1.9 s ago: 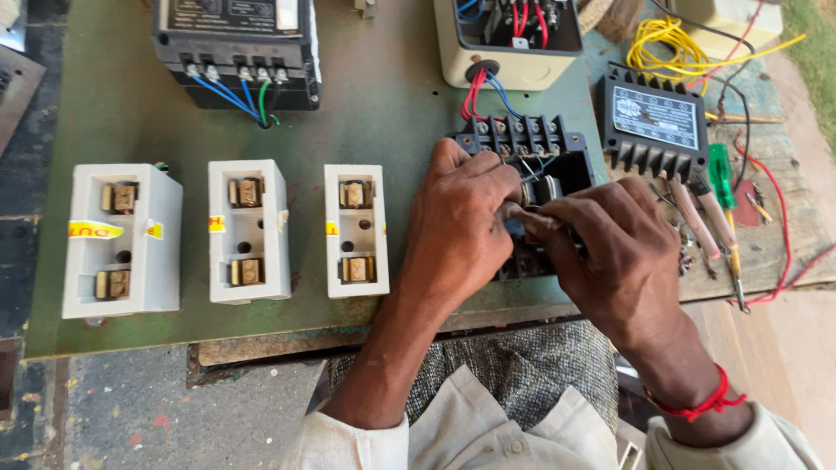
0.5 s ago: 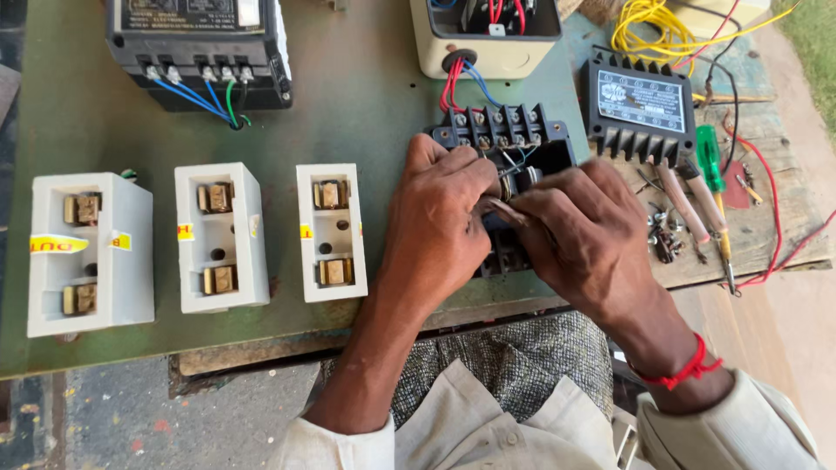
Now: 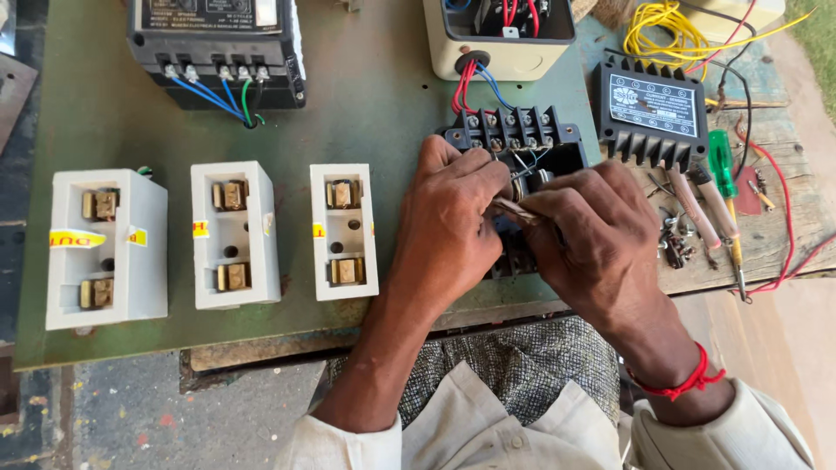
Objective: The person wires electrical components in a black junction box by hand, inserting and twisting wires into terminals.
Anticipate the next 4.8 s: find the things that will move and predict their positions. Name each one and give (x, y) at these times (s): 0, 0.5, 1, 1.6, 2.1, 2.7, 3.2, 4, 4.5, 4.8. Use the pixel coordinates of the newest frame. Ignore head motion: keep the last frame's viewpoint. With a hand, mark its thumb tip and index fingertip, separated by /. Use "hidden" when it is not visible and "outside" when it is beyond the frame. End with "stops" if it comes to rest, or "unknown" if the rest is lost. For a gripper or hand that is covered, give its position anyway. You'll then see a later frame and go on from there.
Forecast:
small reddish-brown sandpaper piece: (517, 211) (534, 208) (528, 198) (527, 195) (527, 194) (529, 203) (556, 205) (535, 200) (528, 211) (525, 213)
right hand: (531, 216)/(537, 204) (517, 219)/(550, 212) (512, 207)/(544, 203) (511, 211)/(548, 211) (513, 205)/(550, 209) (513, 216)/(558, 223) (560, 196)/(555, 183) (545, 185)/(526, 179) (537, 194)/(519, 186) (534, 196)/(516, 187)

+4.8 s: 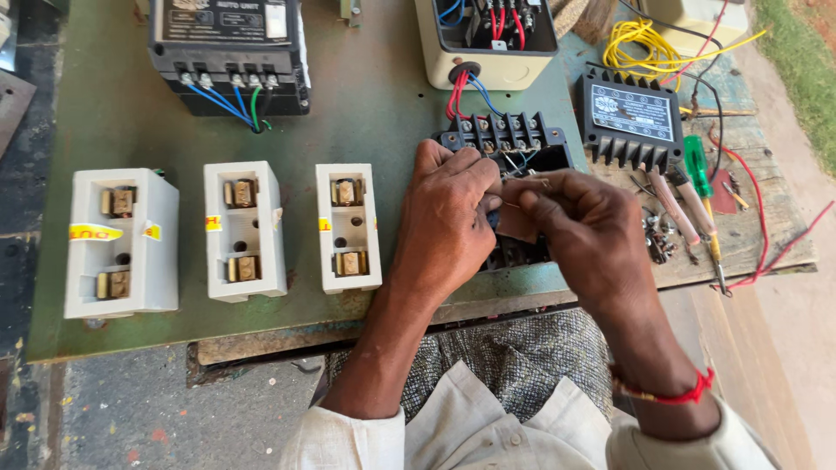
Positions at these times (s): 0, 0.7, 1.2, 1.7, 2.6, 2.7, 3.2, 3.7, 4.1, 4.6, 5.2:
small reddish-brown sandpaper piece: (520, 209) (522, 197) (519, 200) (560, 190) (516, 222) (509, 218) (514, 231) (508, 230) (512, 226) (507, 225) (585, 209)
right hand: (528, 193)/(511, 185) (533, 180)/(518, 183) (535, 184)/(528, 189) (587, 176)/(579, 169) (528, 223)/(519, 201) (528, 226)/(514, 202) (540, 230)/(517, 208) (529, 231)/(512, 207) (545, 233)/(518, 207) (529, 228)/(511, 205) (605, 211)/(589, 190)

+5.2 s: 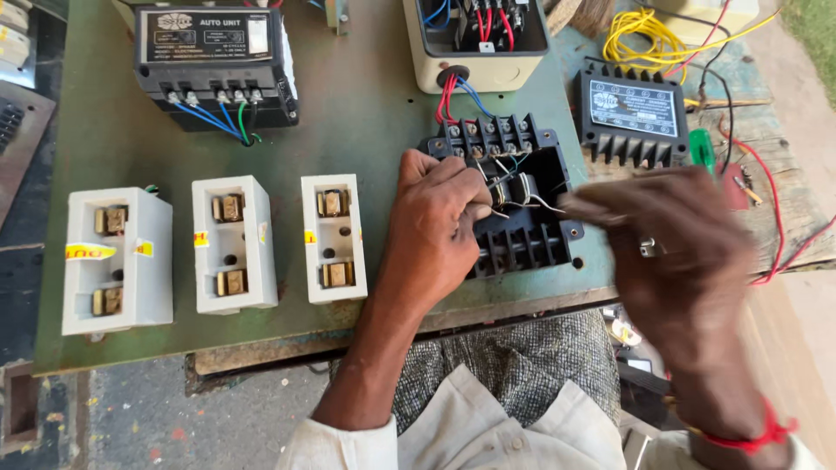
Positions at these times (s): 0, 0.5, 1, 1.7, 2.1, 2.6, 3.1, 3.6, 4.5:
small reddish-brown sandpaper piece: (588, 209) (622, 183) (605, 198) stops
left hand: (473, 205)/(474, 206) (500, 223)/(503, 209) (516, 218)/(490, 210) (485, 238)/(467, 202) (478, 243)/(472, 211) (455, 248)/(461, 213) (459, 256)/(466, 199) (484, 293)/(468, 193) (472, 279)/(482, 217)
right hand: (604, 213)/(585, 193) (658, 179)/(682, 146) (534, 224)/(537, 192) (518, 230)/(524, 213) (517, 244)/(513, 224) (530, 245)/(523, 215) (556, 241)/(555, 204) (580, 242)/(603, 201) (561, 252)/(540, 215)

